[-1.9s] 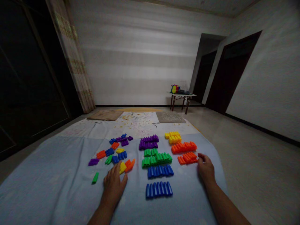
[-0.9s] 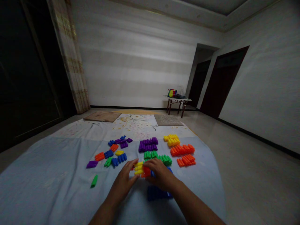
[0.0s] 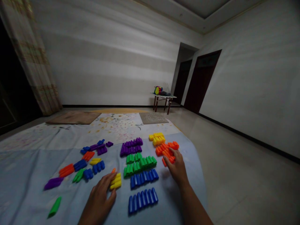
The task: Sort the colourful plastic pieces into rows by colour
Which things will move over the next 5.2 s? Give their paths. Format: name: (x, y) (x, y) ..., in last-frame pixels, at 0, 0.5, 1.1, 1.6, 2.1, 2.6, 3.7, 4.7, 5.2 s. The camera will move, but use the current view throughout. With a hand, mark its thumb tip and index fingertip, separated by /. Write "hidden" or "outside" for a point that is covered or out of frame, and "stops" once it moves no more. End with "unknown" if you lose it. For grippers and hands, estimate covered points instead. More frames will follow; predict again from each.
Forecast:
bunch of orange plastic pieces: (168, 160) (173, 166) (172, 171) (173, 156) (168, 161) (169, 160) (176, 154) hidden hidden
bunch of yellow plastic pieces: (116, 182) (115, 184) (116, 184) (116, 184) (116, 184) (116, 184) (116, 184) (116, 186) (113, 189)
left hand: (113, 189)/(117, 174) (117, 189)/(118, 177) (117, 188)/(118, 176) (117, 188)/(118, 176) (117, 188)/(119, 176) (116, 188)/(118, 176) (117, 188)/(118, 176) (116, 191)/(119, 174) (94, 181)/(97, 175)
right hand: (165, 157)/(169, 149) (171, 169)/(173, 161) (172, 176)/(173, 168) (172, 158)/(173, 152) (163, 164)/(166, 159) (165, 162)/(167, 159) (181, 152)/(179, 152) (174, 158)/(173, 156) (123, 195)/(121, 182)

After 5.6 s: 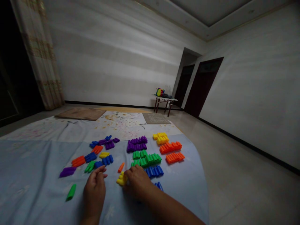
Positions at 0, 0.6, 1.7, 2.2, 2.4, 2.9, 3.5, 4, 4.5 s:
bunch of yellow plastic pieces: (121, 179) (152, 148) (164, 136) hidden hidden hidden hidden hidden hidden
single orange plastic piece: (121, 167) (121, 167) (121, 167) (121, 167) (121, 167) (121, 168) (120, 171) (119, 174) (119, 174)
pair of yellow plastic pieces: (104, 155) (104, 155) (104, 155) (104, 155) (104, 155) (104, 155) (104, 155) (102, 156) (116, 150)
right hand: (123, 188)/(124, 177) (153, 154)/(154, 147) (163, 135)/(166, 133) (159, 136)/(157, 136) (147, 147)/(145, 147) (119, 172)/(121, 167) (115, 170)/(116, 166) (104, 155)/(106, 152) (118, 150)/(119, 146)

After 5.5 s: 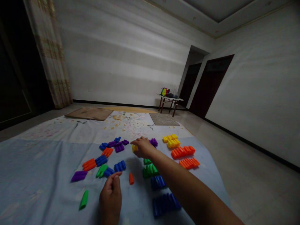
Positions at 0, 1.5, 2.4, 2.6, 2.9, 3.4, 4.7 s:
single orange plastic piece: (131, 179) (131, 179) (131, 179) (132, 176) (129, 177) (148, 171) (196, 157)
right hand: (135, 153)/(131, 144) (164, 133)/(162, 131) (136, 184)/(132, 177) (132, 181)/(132, 176) (129, 182)/(130, 177) (151, 177)/(151, 168) (199, 158)/(197, 159)

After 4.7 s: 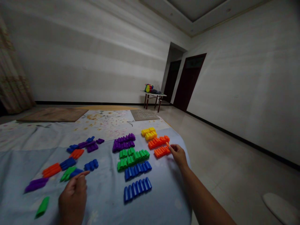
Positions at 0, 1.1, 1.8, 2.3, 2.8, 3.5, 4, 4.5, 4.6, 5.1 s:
single orange plastic piece: (168, 146) (160, 139) hidden hidden hidden hidden hidden hidden hidden hidden
left hand: (85, 178)/(87, 174) (85, 176)/(86, 173) (84, 177)/(89, 173) (83, 178)/(90, 174) (89, 179)/(97, 176) (91, 182)/(96, 180) (95, 182)/(98, 181) (101, 165)/(102, 166) (101, 151)/(102, 151) (102, 144)/(96, 141)
right hand: (169, 146)/(169, 147) (161, 138)/(160, 139) (167, 149)/(166, 150) (164, 161)/(164, 163) (164, 162)/(164, 163) (162, 162)/(162, 163) (164, 157)/(163, 159) (149, 152)/(148, 154) (149, 152)/(147, 155) (146, 155)/(145, 157)

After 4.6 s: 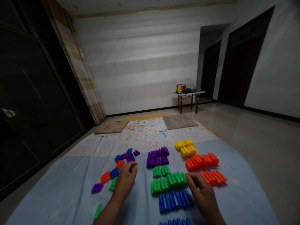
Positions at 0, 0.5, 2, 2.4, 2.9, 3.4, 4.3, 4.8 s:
pair of purple plastic pieces: (136, 153) (136, 153) (138, 176) (144, 188) (144, 190) (147, 164) (156, 151) hidden
left hand: (136, 167)/(137, 165) (139, 154)/(135, 151) (139, 181)/(139, 172) (145, 194)/(145, 182) (144, 196)/(144, 184) (148, 168)/(147, 161) (160, 153)/(158, 146) (134, 170)/(134, 165)
right hand: (187, 179)/(185, 180) (184, 181)/(182, 182) (191, 165)/(189, 164) (187, 169)/(186, 171) (188, 169)/(187, 172) (187, 170)/(185, 173) (187, 169)/(186, 173) (186, 174)/(185, 174)

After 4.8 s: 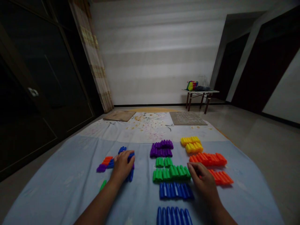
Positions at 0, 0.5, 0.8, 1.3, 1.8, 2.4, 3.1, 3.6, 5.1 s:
pair of purple plastic pieces: (128, 160) (128, 160) (128, 160) (134, 155) (146, 166) (149, 171) (147, 172) (146, 167) hidden
left hand: (137, 156)/(138, 152) (125, 163)/(127, 160) (126, 161)/(127, 159) (130, 159)/(131, 156) (143, 167)/(144, 165) (151, 173)/(149, 166) (148, 175)/(145, 164) (148, 170)/(144, 160) (145, 148)/(145, 143)
right hand: (189, 168)/(187, 168) (192, 165)/(190, 166) (192, 163)/(190, 166) (188, 169)/(185, 170) (186, 172)/(184, 173) (187, 175)/(186, 178) (191, 181)/(191, 186) stops

